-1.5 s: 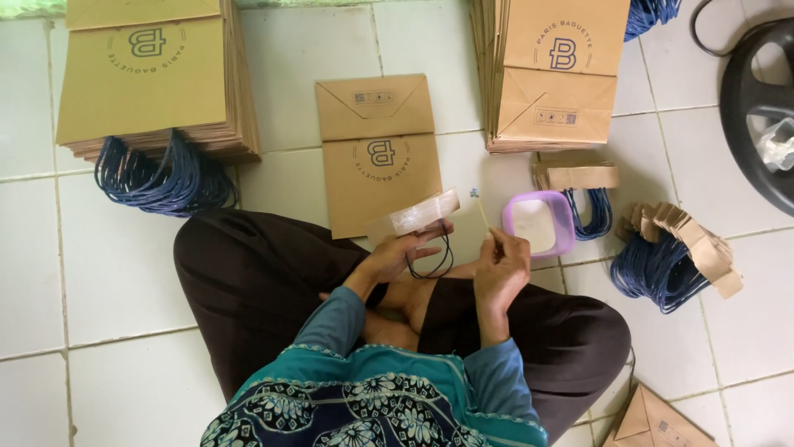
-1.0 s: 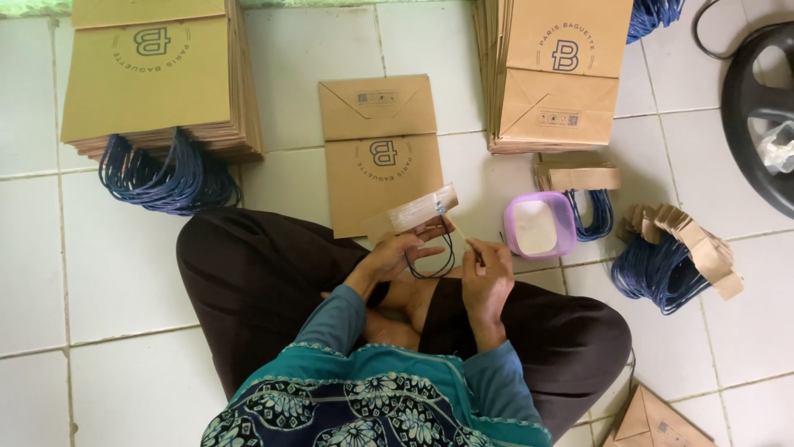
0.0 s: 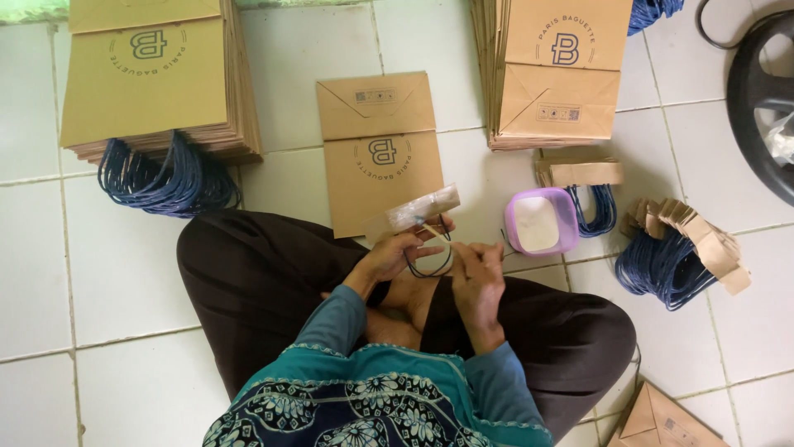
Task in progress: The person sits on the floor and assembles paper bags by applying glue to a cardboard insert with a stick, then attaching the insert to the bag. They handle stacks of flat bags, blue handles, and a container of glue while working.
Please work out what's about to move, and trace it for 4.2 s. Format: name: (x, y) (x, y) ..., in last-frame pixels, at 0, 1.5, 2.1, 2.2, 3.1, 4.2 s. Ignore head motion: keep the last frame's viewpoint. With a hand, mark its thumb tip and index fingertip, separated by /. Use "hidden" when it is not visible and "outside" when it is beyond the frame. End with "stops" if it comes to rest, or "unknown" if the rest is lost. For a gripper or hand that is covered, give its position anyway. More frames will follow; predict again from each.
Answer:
wooden glue stick with blue tip: (435, 233) (443, 230) (449, 222) (441, 224) (402, 243) (533, 235)
right hand: (454, 249)/(453, 247) (463, 251)/(460, 243) (466, 243)/(464, 237) (454, 245)/(450, 242) (422, 260)/(419, 253) (543, 245)/(541, 244)

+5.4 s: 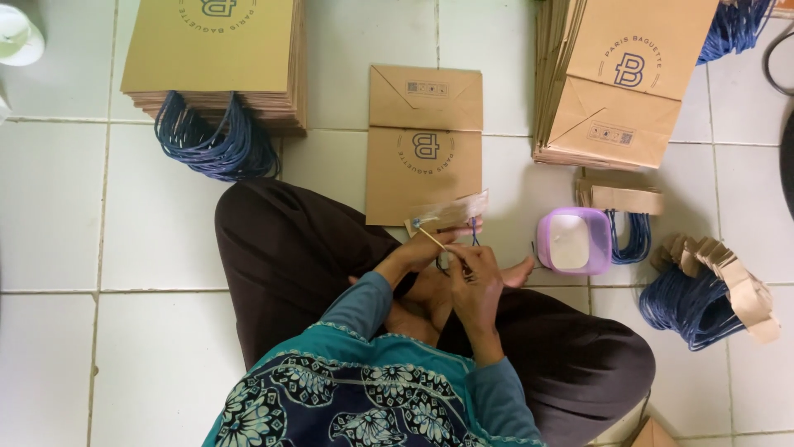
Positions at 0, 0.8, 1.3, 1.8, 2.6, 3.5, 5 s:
wooden glue stick with blue tip: (431, 236) (458, 232) (448, 236) (427, 236) (444, 225) (419, 225) (570, 261)
left hand: (462, 238)/(475, 213) (477, 224)/(473, 231) (466, 240)/(485, 224) (474, 231)/(476, 228) (475, 221)/(476, 224) (457, 229)/(454, 233) (466, 200)/(467, 185)
right hand: (451, 252)/(446, 246) (482, 251)/(478, 245) (473, 254)/(465, 249) (447, 251)/(442, 243) (464, 247)/(460, 238) (434, 242)/(431, 235) (416, 263)/(411, 243)

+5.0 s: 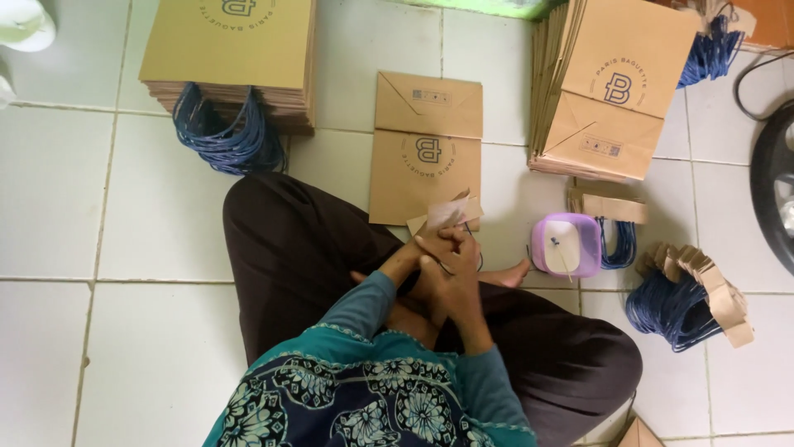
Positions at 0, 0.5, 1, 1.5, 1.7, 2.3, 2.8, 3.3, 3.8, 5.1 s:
blue cord handle with cardboard strip: (452, 212) (492, 192) (565, 202) (515, 200) (519, 196) (478, 187) (464, 188) (507, 190) (508, 204) (448, 203)
blue cord handle with cardboard strip: (424, 225) (442, 219) (443, 211) (440, 209) (443, 206) (408, 147) stops
flat brown Paris Baguette paper bag: (427, 149) (427, 149) (427, 149) (427, 149) (427, 149) (427, 149) (427, 149) (427, 149) (434, 132) (440, 116)
left hand: (470, 201)/(469, 188) (471, 243)/(477, 232) (417, 178)/(414, 176) (422, 203)/(422, 200) (431, 230)/(423, 205) (461, 214)/(465, 218) (446, 215)/(459, 216) (440, 217)/(430, 201) (429, 200)/(427, 194) (441, 186)/(434, 186)
right hand: (424, 258)/(419, 238) (516, 220)/(507, 214) (539, 235)/(532, 230) (546, 236)/(547, 228) (545, 235)/(543, 235) (474, 232)/(480, 236) (483, 229)/(496, 215) (520, 226)/(519, 222) (528, 236)/(549, 217) (468, 211)/(472, 206)

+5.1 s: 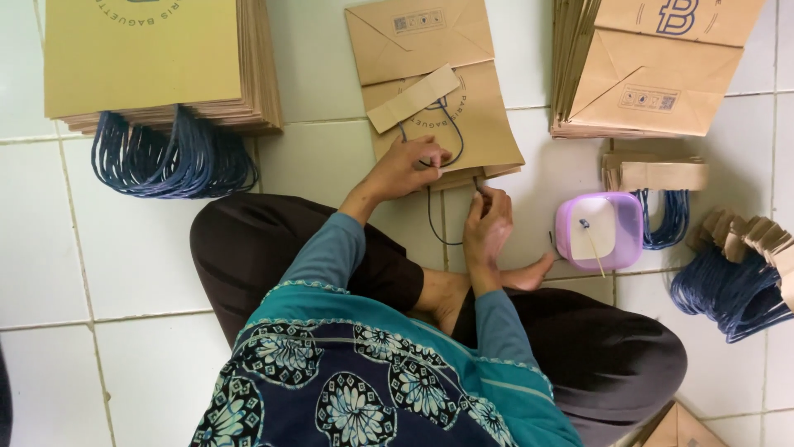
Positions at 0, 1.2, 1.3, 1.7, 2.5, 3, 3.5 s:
right hand: (478, 194)/(483, 188) (476, 193)/(479, 190) (476, 194)/(479, 189) (475, 194)/(479, 191) (473, 194)/(478, 188) (427, 210)/(433, 198) (431, 213)/(430, 200)

